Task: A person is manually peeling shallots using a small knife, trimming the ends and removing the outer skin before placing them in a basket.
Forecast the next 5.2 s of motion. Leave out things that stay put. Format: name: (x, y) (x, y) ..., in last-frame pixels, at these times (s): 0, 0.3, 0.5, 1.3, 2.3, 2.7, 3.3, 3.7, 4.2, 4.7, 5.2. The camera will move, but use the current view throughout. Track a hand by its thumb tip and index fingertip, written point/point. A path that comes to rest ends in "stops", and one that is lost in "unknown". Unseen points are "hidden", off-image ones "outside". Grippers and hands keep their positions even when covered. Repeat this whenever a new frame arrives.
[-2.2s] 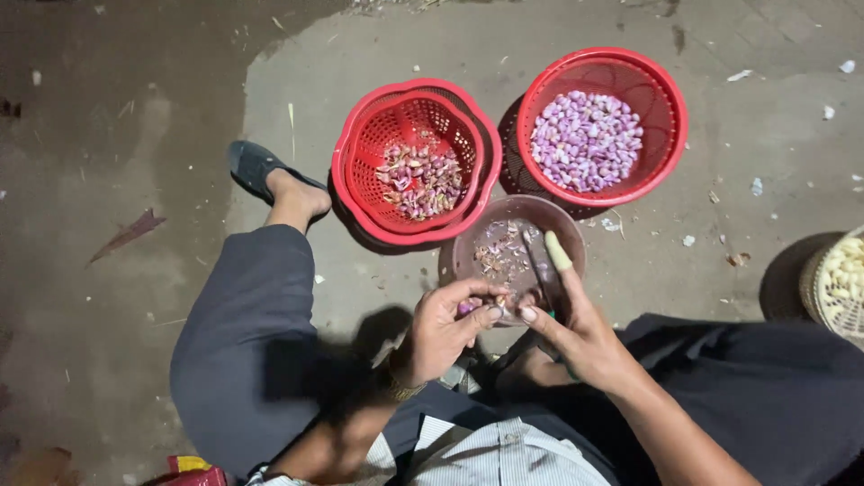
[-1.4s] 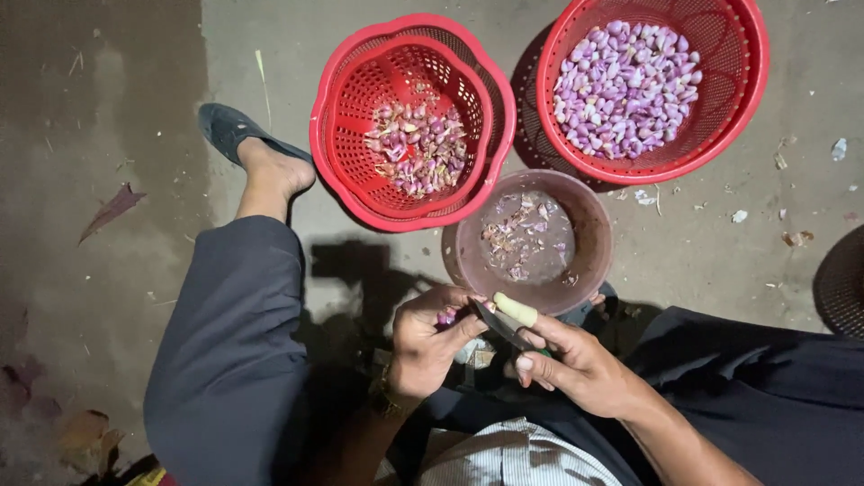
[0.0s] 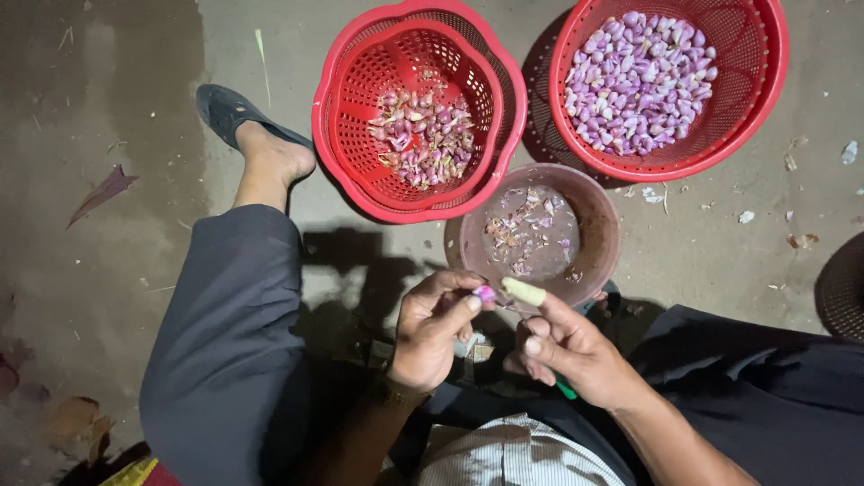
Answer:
small knife with green handle: (532, 337) (516, 327) (525, 337) (534, 336) (554, 324) (548, 328) (529, 342) (540, 332) (532, 339) (543, 376) (542, 358)
purple shallot: (483, 293) (484, 307) (491, 314) (493, 300) (560, 223) hidden hidden hidden hidden hidden hidden
round purple shallot: hidden (452, 315) (458, 325) hidden hidden (496, 271) (489, 299) hidden hidden hidden (496, 310)
left hand: (478, 306)/(475, 286) (493, 320)/(479, 302) (495, 323)/(488, 313) (487, 316)/(486, 291) (540, 230)/(538, 223) (505, 276)/(510, 245) (477, 305)/(477, 289) (386, 356)/(420, 310) (323, 454)/(312, 445) (355, 445)/(361, 416) (498, 330)/(493, 300)
right hand: (526, 342)/(508, 287) (522, 351)/(503, 301) (517, 342)/(497, 304) (528, 345)/(505, 296) (549, 291)/(539, 261) (542, 310)/(531, 263) (526, 338)/(496, 299) (537, 325)/(514, 280) (527, 330)/(513, 310) (533, 361)/(517, 298) (545, 360)/(514, 308)

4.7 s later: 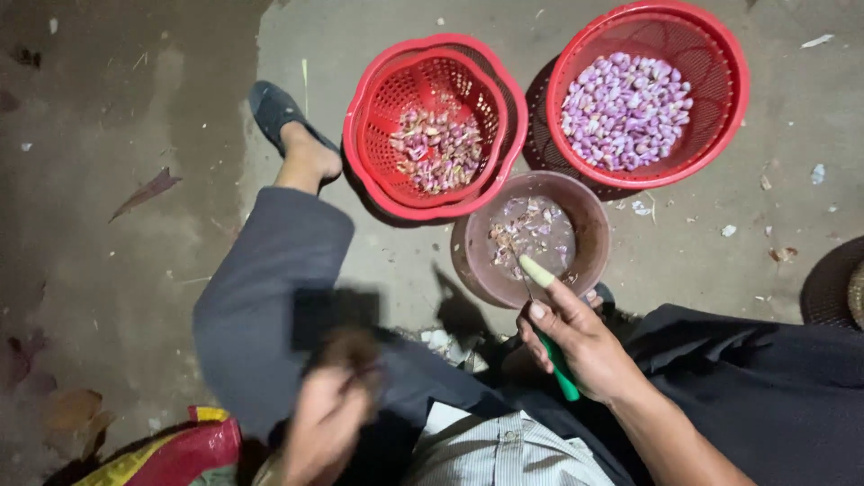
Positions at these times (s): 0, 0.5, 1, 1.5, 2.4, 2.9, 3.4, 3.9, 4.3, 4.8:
small knife with green handle: (541, 327) (541, 309) (526, 302) (525, 300) (531, 300) (532, 305) (546, 295) (539, 306) (545, 300) (527, 302)
round purple shallot: hidden (502, 274) (500, 263) (502, 266) (505, 270) (500, 272) (519, 269) (512, 274) (503, 267) (500, 268)
left hand: (368, 389)/(375, 365) (502, 290)/(499, 267) (500, 286)/(493, 263) (507, 290)/(498, 268) (508, 279)/(504, 261) (508, 286)/(498, 267) (517, 286)/(512, 272) (504, 284)/(502, 266) (502, 284)/(497, 257) (504, 288)/(492, 265)
right hand: (533, 310)/(520, 261) (544, 308)/(517, 269) (530, 320)/(511, 273) (533, 321)/(516, 278) (533, 301)/(517, 268) (533, 315)/(515, 272) (542, 296)/(527, 266) (542, 304)/(513, 279) (540, 303)/(527, 254) (530, 323)/(514, 278)

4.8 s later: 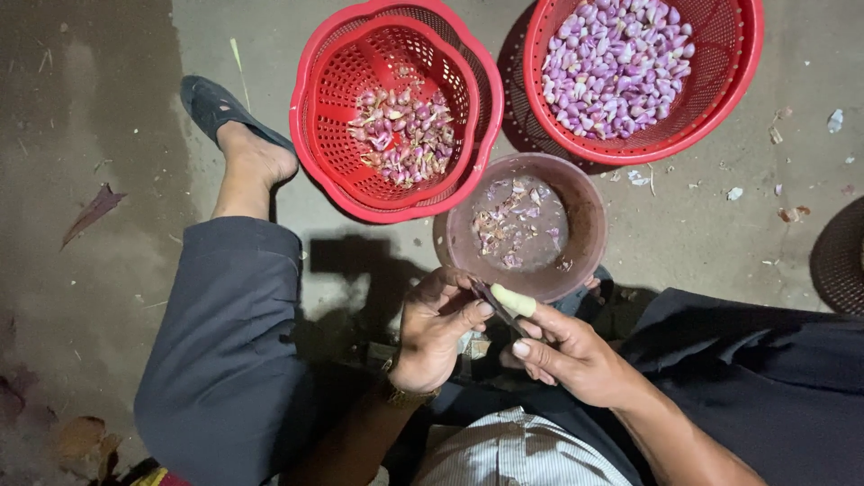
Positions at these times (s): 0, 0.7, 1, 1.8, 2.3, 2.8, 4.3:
small knife with green handle: (513, 324) (525, 328) (515, 325) (531, 326) stops
left hand: (485, 313)/(469, 289) (482, 305)/(474, 273) (485, 311)/(465, 284) (488, 311)/(478, 283) (487, 312)/(482, 282) stops
right hand: (519, 350)/(497, 295) (524, 343)/(506, 277) (516, 348)/(497, 287) (528, 339)/(506, 284) (529, 330)/(507, 283) (529, 335)/(506, 287) (530, 327)/(509, 278)

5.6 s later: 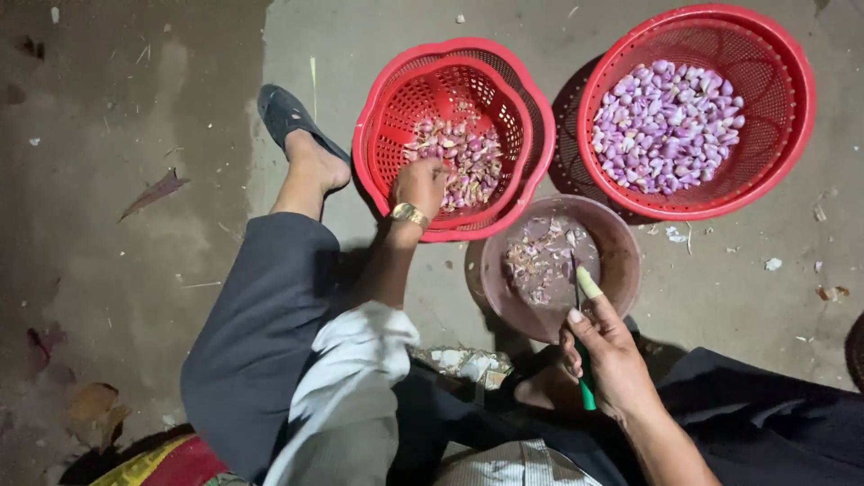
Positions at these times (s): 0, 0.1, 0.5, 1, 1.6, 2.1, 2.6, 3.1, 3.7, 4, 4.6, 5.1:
small knife with green handle: (581, 324) (576, 330) (575, 345) (616, 304) (571, 337) (545, 356) (545, 355) (569, 358) (552, 362) (550, 355) (562, 370) (560, 366)
small pale shallot: hidden hidden hidden (563, 291) (543, 340) (525, 319) (526, 317) (526, 315) (523, 323) (526, 328) (526, 321) (529, 330)
left hand: (441, 176)/(446, 174) (439, 183)/(447, 180) (456, 184)/(455, 177) (555, 288)/(556, 271) (541, 346)/(541, 329) (516, 339)/(511, 322) (526, 345)/(519, 327) (520, 327)/(525, 306) (526, 338)/(514, 316) (530, 339)/(518, 322) (519, 330)/(519, 313) (526, 340)/(520, 318)
right hand: (573, 318)/(575, 271) (565, 321)/(570, 271) (558, 324)/(563, 271) (571, 317)/(620, 257) (550, 348)/(566, 288) (552, 384)/(534, 322) (552, 383)/(536, 324) (569, 363)/(542, 320) (559, 385)/(541, 323) (557, 380)/(540, 325) (562, 376)/(543, 319) (560, 378)/(537, 332)

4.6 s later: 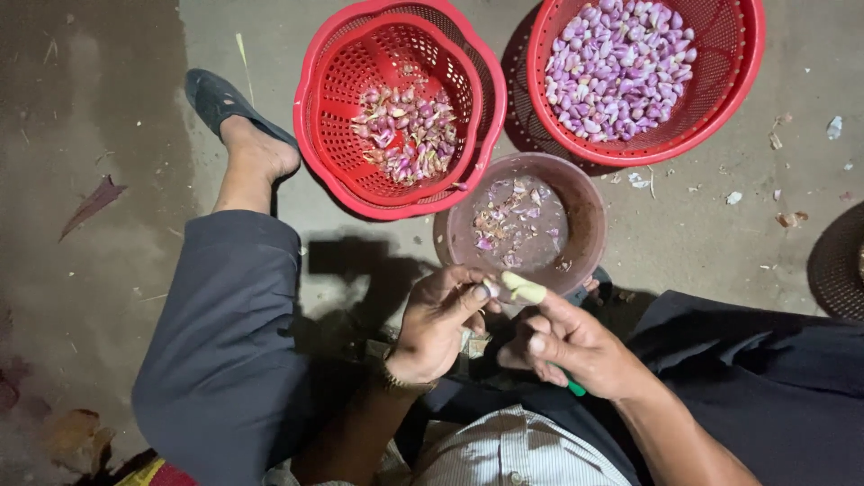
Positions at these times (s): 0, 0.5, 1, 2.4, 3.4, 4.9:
small knife with green handle: (532, 332) (529, 329) (530, 319) (528, 327) (531, 326) (541, 314)

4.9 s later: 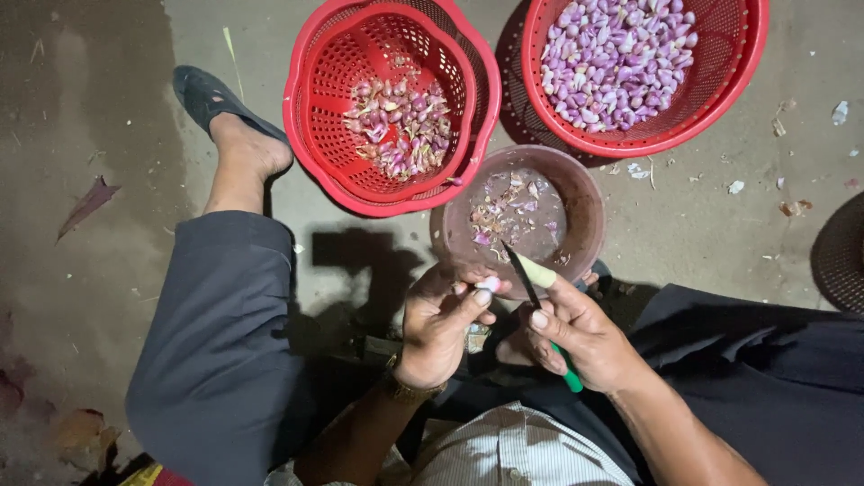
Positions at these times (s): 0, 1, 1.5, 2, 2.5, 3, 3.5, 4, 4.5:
small knife with green handle: (537, 311) (552, 313) (539, 320) (525, 321) (526, 320) (512, 312) (514, 310) (515, 310) (522, 315)
small pale shallot: (487, 285) (592, 209) hidden hidden hidden hidden hidden hidden hidden
small pink shallot: (459, 288) (486, 287) (499, 287) (487, 285) (488, 286) (479, 289) (489, 293) (491, 290) (497, 287)
left hand: (487, 298)/(479, 280) (578, 217)/(562, 208) (507, 287)/(502, 259) (486, 300)/(480, 281) (488, 302)/(481, 282) (486, 306)/(474, 282) (496, 302)/(482, 294) (495, 301)/(482, 288) (505, 300)/(492, 278)
right hand: (534, 321)/(511, 273) (541, 280)/(534, 248) (526, 298)/(513, 256) (524, 321)/(491, 288) (527, 322)/(494, 285) (520, 338)/(499, 282) (523, 331)/(505, 281) (521, 330)/(502, 280) (527, 318)/(510, 277)

